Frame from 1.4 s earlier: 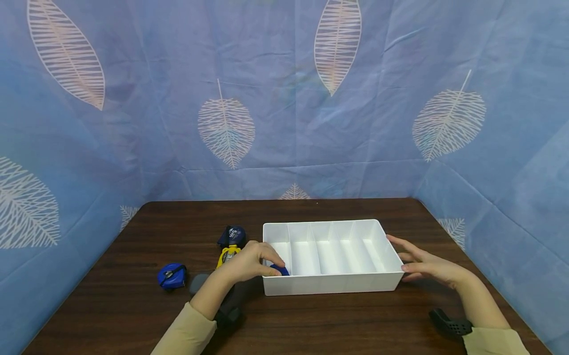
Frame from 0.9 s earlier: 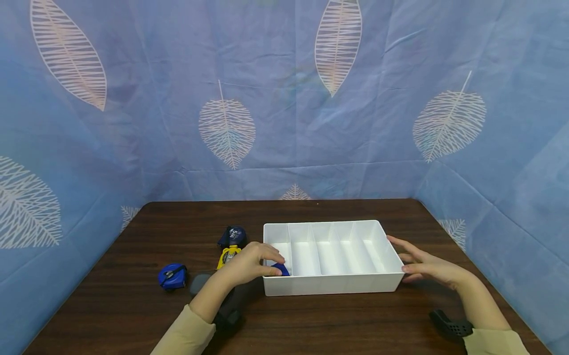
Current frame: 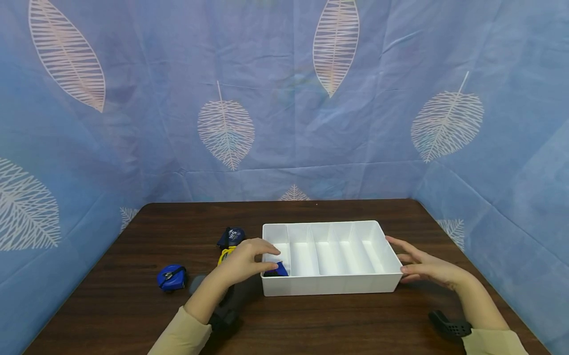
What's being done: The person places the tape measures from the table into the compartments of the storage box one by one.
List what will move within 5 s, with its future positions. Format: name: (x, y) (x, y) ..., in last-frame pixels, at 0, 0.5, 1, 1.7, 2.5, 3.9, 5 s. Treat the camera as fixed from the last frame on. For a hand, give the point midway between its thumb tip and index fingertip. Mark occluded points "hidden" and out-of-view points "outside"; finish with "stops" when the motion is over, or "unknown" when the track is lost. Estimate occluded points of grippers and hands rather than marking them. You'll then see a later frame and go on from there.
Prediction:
left hand: (285, 260) (278, 250) (270, 244) (259, 240) (254, 230) (245, 225) (243, 234)

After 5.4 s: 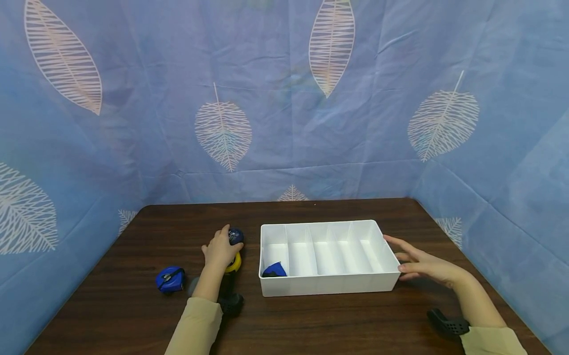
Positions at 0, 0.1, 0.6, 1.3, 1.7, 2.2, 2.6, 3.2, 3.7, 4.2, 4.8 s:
navy and yellow 5m tape measure: (234, 238) (234, 238) (234, 238) (235, 236) (236, 233) (237, 231) (237, 228) (239, 227) (242, 225) (245, 223) (249, 222)
left hand: (241, 234) (241, 234) (241, 234) (242, 232) (243, 229) (245, 228) (245, 225) (248, 224) (251, 222) (255, 220) (259, 218)

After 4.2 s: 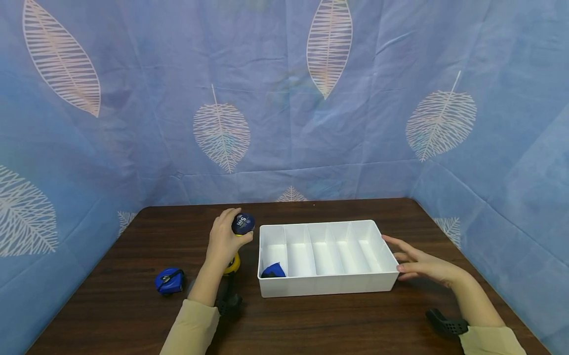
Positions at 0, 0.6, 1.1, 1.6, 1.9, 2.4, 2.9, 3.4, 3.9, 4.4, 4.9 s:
navy and yellow 5m tape measure: (243, 224) (247, 224) (250, 224) (253, 225) (255, 227) (261, 231) (269, 235) (277, 240) (284, 246) (291, 252) (295, 256)
left hand: (254, 221) (258, 219) (262, 220) (265, 222) (268, 223) (274, 226) (283, 232) (291, 238) (298, 244) (304, 250) (307, 254)

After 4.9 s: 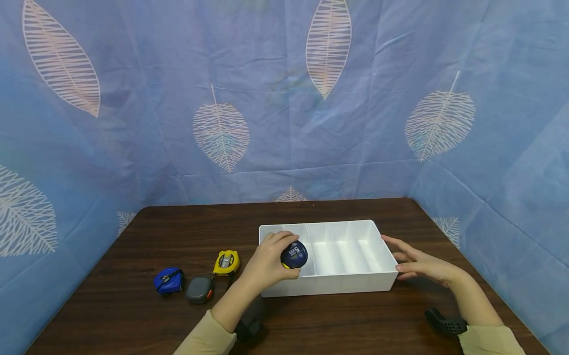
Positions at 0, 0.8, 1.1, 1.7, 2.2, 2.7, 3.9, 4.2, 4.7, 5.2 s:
navy and yellow 5m tape measure: (294, 255) (296, 258) (295, 258) (296, 258) (298, 262) stops
left hand: (306, 254) (309, 256) (308, 256) (309, 255) (312, 261) (311, 262) (311, 268) (311, 267) (309, 265) (305, 262)

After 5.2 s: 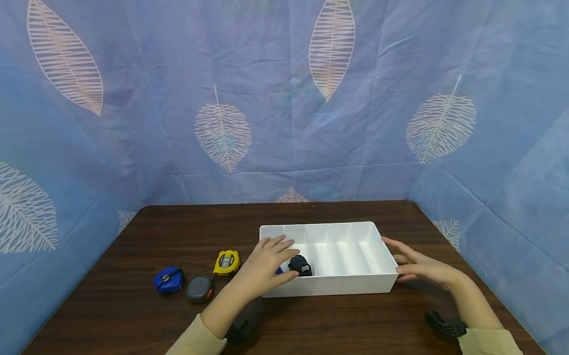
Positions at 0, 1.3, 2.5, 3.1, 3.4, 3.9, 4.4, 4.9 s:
left hand: (305, 263) (272, 262) (235, 259) (219, 259) (209, 259) (199, 260) (193, 264) (187, 269)

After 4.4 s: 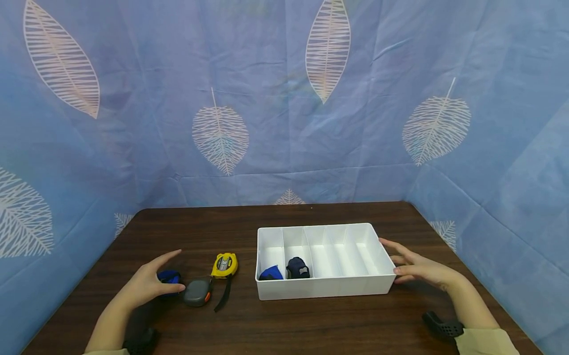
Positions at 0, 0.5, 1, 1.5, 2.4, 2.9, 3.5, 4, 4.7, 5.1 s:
blue tape measure with black strap: (168, 280) (168, 280) (168, 280) (165, 283) (164, 282) (164, 279) (164, 274) (165, 268) (170, 262) (174, 260)
left hand: (190, 267) (184, 272) (182, 278) (181, 280) (181, 279) (179, 276) (179, 269) (180, 262) (186, 259) (189, 257)

